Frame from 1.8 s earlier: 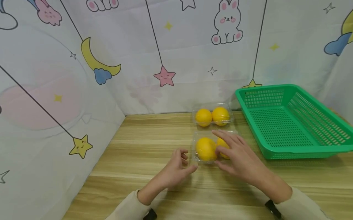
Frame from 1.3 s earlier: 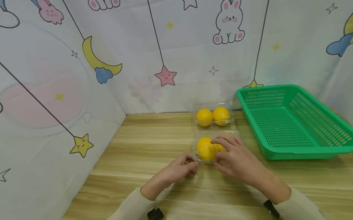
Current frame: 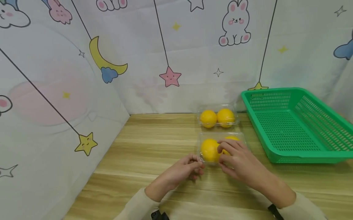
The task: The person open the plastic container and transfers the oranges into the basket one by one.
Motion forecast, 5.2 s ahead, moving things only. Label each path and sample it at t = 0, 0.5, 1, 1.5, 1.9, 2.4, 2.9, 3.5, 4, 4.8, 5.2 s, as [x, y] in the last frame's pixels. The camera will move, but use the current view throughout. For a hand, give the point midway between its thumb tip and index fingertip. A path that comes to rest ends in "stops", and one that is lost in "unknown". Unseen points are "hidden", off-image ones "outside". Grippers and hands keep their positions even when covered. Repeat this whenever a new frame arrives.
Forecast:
left hand: [199, 161] [199, 161] [199, 160] [200, 161] [200, 161] [200, 161] [200, 162] [193, 156] [207, 157] [225, 159] [227, 158]
right hand: [216, 164] [217, 162] [217, 162] [217, 162] [218, 162] [218, 162] [217, 162] [218, 163] [216, 164] [228, 154] [236, 152]

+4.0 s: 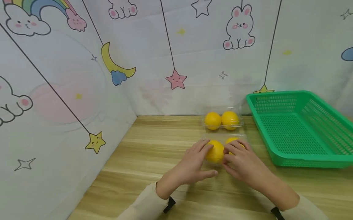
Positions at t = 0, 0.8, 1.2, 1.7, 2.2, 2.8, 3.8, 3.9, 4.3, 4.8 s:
left hand: [211, 157] [229, 160] stops
right hand: [220, 165] [231, 155] [240, 153] [249, 156] [250, 158] [249, 163] stops

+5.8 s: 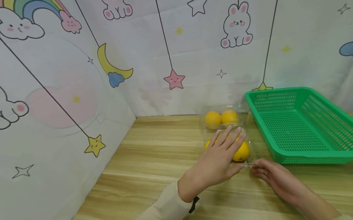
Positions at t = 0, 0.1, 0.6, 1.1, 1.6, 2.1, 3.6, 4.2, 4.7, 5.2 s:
left hand: [240, 150] [239, 154] [216, 168] [211, 168] [210, 171] [211, 175] [211, 177] [211, 177] [213, 178] [214, 179]
right hand: [249, 163] [250, 163] [248, 162] [248, 160] [248, 155] [233, 149] [207, 147] [207, 147] [206, 145] [207, 144]

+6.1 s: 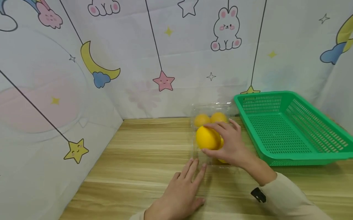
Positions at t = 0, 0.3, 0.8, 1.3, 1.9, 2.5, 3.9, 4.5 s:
orange: [208, 138] [221, 128] [251, 121] [267, 125] [273, 132] [270, 141] [272, 145] [272, 146]
right hand: [201, 137] [213, 129] [243, 118] [259, 118] [266, 125] [262, 136] stops

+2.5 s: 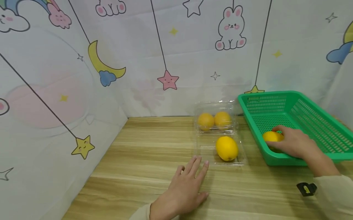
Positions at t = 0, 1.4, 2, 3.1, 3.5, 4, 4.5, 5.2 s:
orange: [274, 140] [277, 145] [276, 145] [283, 147] stops
right hand: [266, 136] [265, 138] [266, 138] [262, 126] [234, 133] [217, 143] [217, 146] [215, 146]

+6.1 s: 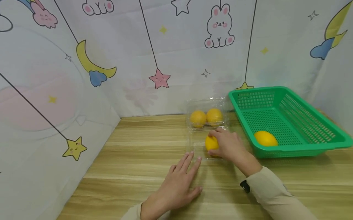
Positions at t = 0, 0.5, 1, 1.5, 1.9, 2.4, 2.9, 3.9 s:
orange: [213, 144] [213, 143] [213, 142] [216, 133] [229, 122] [244, 113] [253, 110] [253, 119]
right hand: [205, 143] [205, 143] [205, 141] [210, 132] [220, 121] [237, 110] [248, 106] [248, 114]

